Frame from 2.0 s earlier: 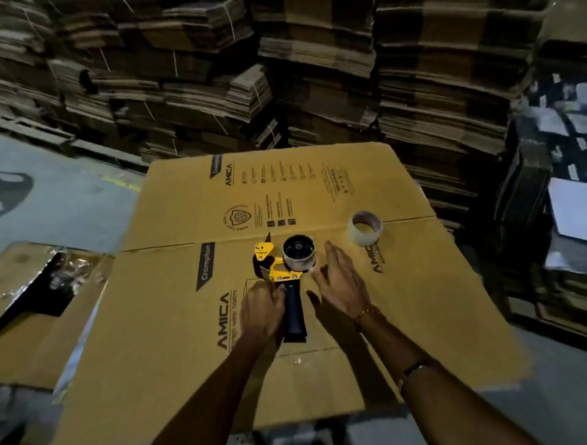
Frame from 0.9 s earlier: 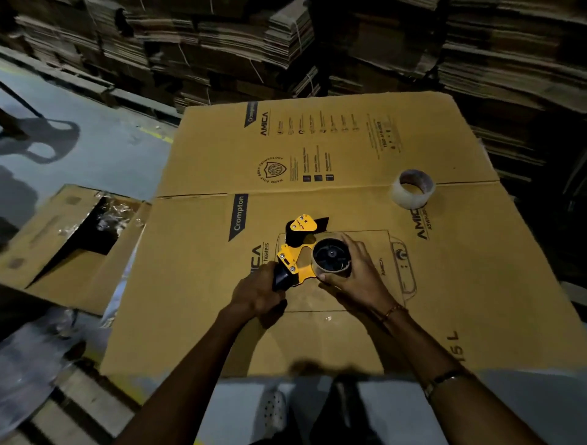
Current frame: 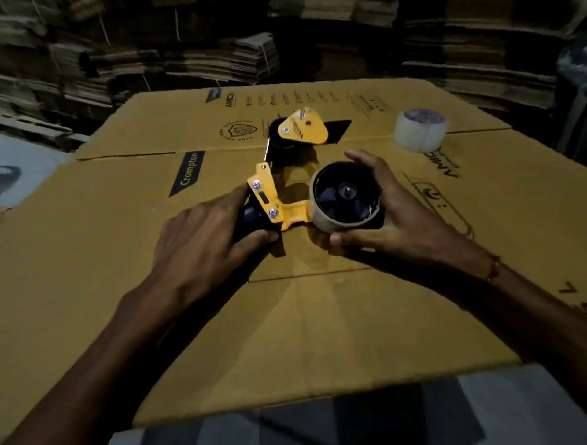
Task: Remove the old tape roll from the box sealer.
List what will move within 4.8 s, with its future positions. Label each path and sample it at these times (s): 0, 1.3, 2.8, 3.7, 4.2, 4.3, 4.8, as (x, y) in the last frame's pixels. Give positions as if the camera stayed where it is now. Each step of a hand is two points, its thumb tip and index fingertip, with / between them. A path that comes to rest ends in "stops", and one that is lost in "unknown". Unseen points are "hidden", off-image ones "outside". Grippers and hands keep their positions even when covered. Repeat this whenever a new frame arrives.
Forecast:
yellow and black tape dispenser: (286, 197) (277, 260) (288, 259) (305, 225) (304, 229) (303, 234) (313, 251)
thin, nearly used-up tape roll: (346, 195) (346, 262) (353, 260) (371, 229) (387, 227) (391, 234) (383, 259)
left hand: (274, 230)/(259, 182) (244, 265)/(236, 211) (266, 284)/(233, 188) (259, 289)/(236, 253) (276, 284)/(242, 271) (277, 284)/(242, 271) (284, 298)/(251, 277)
right hand: (334, 241)/(344, 154) (357, 300)/(345, 222) (362, 312)/(374, 225) (363, 288)/(410, 196) (371, 293)/(435, 197) (357, 301)/(439, 200) (357, 316)/(360, 232)

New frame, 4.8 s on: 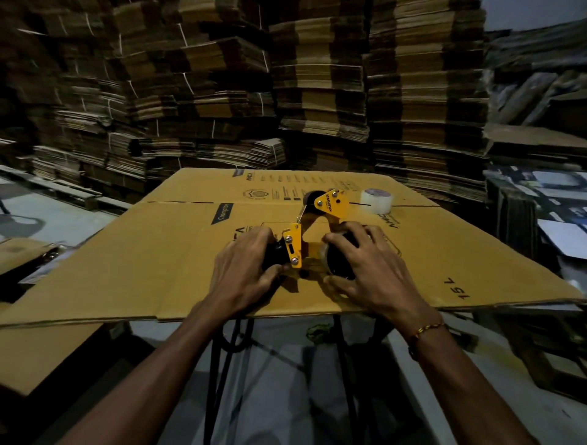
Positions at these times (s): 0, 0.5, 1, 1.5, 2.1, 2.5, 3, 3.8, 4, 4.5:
yellow and black tape dispenser: (303, 239) (303, 238) (300, 237) (303, 233) (313, 250) (310, 245) (292, 242) (300, 236) stops
thin, nearly used-up tape roll: (341, 254) (342, 253) (337, 253) (341, 252) (354, 264) (350, 263) (315, 266) (332, 261) stops
left hand: (285, 266)/(270, 248) (283, 265)/(269, 246) (276, 263)/(265, 245) (282, 264)/(270, 244) (294, 256)/(291, 221) (354, 294)/(324, 237) (321, 295)/(310, 239) (341, 286)/(320, 233) (341, 286)/(321, 235) (345, 285)/(314, 245)
right hand: (325, 278)/(326, 230) (323, 266)/(358, 228) (319, 270)/(348, 224) (327, 269)/(350, 225) (340, 265)/(355, 229) (367, 239)/(358, 236) (309, 275)/(322, 240) (321, 266)/(335, 241) (320, 263)/(338, 241) (318, 259)/(340, 238)

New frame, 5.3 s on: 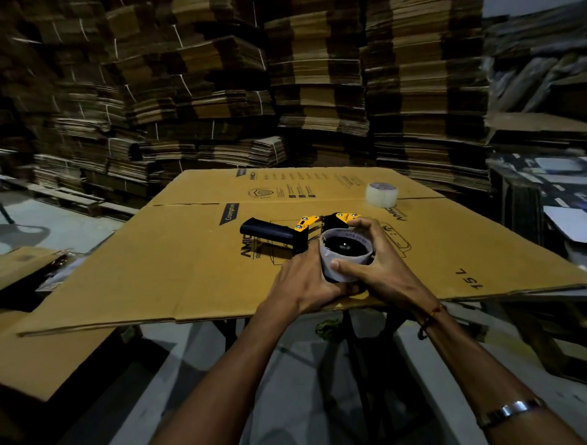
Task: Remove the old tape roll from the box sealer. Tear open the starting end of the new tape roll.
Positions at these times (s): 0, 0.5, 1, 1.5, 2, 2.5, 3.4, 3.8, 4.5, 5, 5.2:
yellow and black tape dispenser: (310, 233) (311, 233) (311, 231) (311, 232) (311, 230) (313, 230) (312, 230) (309, 228) (312, 230) (299, 213) (296, 204)
thin, nearly used-up tape roll: (346, 254) (347, 252) (345, 251) (343, 251) (342, 251) (346, 252) (342, 248) (340, 249) (349, 236) (390, 237) (387, 236)
left hand: (361, 280)/(329, 239) (360, 279)/(330, 244) (356, 278)/(328, 242) (353, 279)/(327, 237) (355, 278)/(323, 234) (360, 281)/(328, 241) (355, 281)/(333, 235) (347, 282)/(326, 230) (355, 281)/(328, 242) (341, 245)/(305, 210) (337, 234)/(304, 193)
right hand: (333, 264)/(346, 227) (329, 257)/(353, 218) (325, 269)/(349, 226) (324, 265)/(351, 224) (323, 264)/(351, 227) (329, 263)/(348, 231) (324, 265)/(342, 222) (319, 269)/(345, 225) (337, 242)/(358, 217) (377, 238)/(401, 216) (376, 240)/(396, 214)

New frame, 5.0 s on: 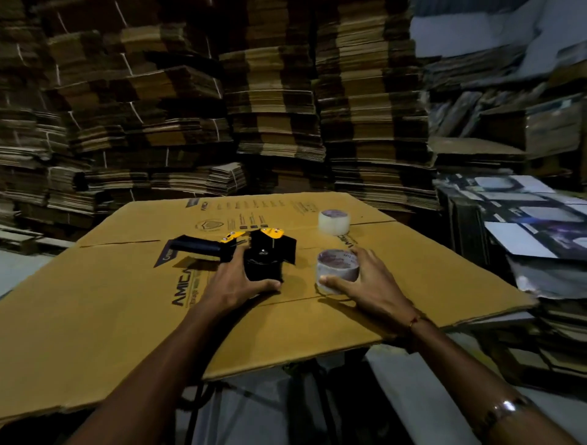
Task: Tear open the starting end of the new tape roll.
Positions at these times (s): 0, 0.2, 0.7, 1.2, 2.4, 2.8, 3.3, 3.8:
full clear tape roll: (334, 221) (334, 221) (333, 221) (333, 222) (244, 284) (241, 295) (236, 298) (234, 289)
left hand: (285, 284)/(248, 246) (283, 271)/(248, 227) (332, 222)/(320, 215) (331, 232)/(327, 215) (236, 282)/(238, 267) (232, 299)/(236, 277) (220, 300)/(232, 281) (218, 294)/(226, 281)
right hand: (321, 276)/(347, 248) (320, 277)/(344, 245) (339, 230)/(358, 220) (328, 229)/(345, 215) (249, 292)/(267, 265) (257, 292)/(267, 283) (269, 285)/(265, 287) (259, 289)/(264, 268)

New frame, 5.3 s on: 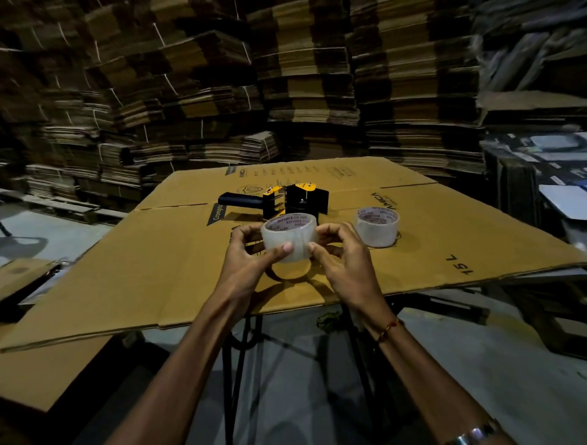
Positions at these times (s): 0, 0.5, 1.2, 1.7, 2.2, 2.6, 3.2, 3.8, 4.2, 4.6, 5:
full clear tape roll: (289, 237) (301, 243) (300, 244) (300, 242) (292, 244) (300, 245) (296, 252) (293, 250) (292, 248) (291, 248) (299, 247)
left hand: (290, 246)/(267, 229) (285, 240)/(271, 228) (291, 241)/(278, 238) (289, 243)/(271, 234) (278, 237)/(268, 234) (305, 254)/(280, 222) (293, 266)/(282, 224) (298, 266)/(280, 223) (301, 257)/(275, 221) (312, 253)/(274, 225) (294, 251)/(282, 236)
right hand: (308, 244)/(317, 229) (301, 249)/(322, 218) (292, 264)/(321, 215) (283, 262)/(320, 220) (300, 254)/(315, 226) (297, 261)/(323, 227) (305, 258)/(303, 233) (308, 258)/(319, 239) (306, 254)/(316, 233) (312, 248)/(315, 245) (300, 256)/(317, 229)

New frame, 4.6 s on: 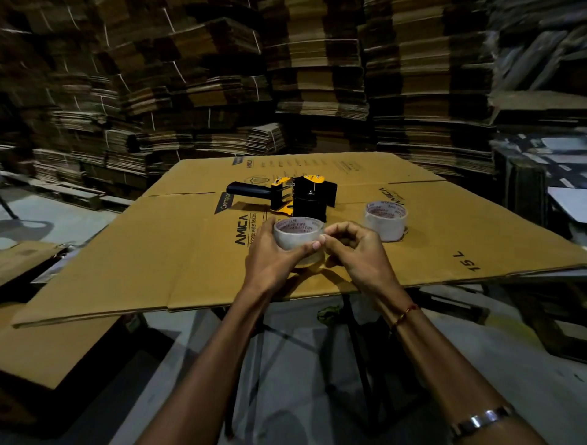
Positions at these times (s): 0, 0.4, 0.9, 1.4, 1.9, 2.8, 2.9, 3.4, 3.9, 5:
full clear tape roll: (299, 239) (308, 238) (309, 241) (317, 237) (314, 236) (304, 242) (304, 243) (296, 239) (310, 237) (311, 241)
left hand: (320, 244)/(282, 215) (302, 241)/(291, 226) (300, 241)/(284, 232) (299, 237)/(287, 228) (304, 241)/(300, 241) (327, 255)/(289, 218) (320, 255)/(293, 220) (300, 243)/(282, 208) (302, 223)/(297, 203) (285, 222)/(292, 213)
right hand: (320, 239)/(323, 236) (309, 246)/(326, 221) (310, 248)/(331, 226) (309, 245)/(337, 213) (306, 246)/(333, 215) (327, 232)/(326, 223) (325, 230)/(324, 223) (319, 237)/(324, 224) (306, 238)/(313, 235) (315, 236)/(322, 252)

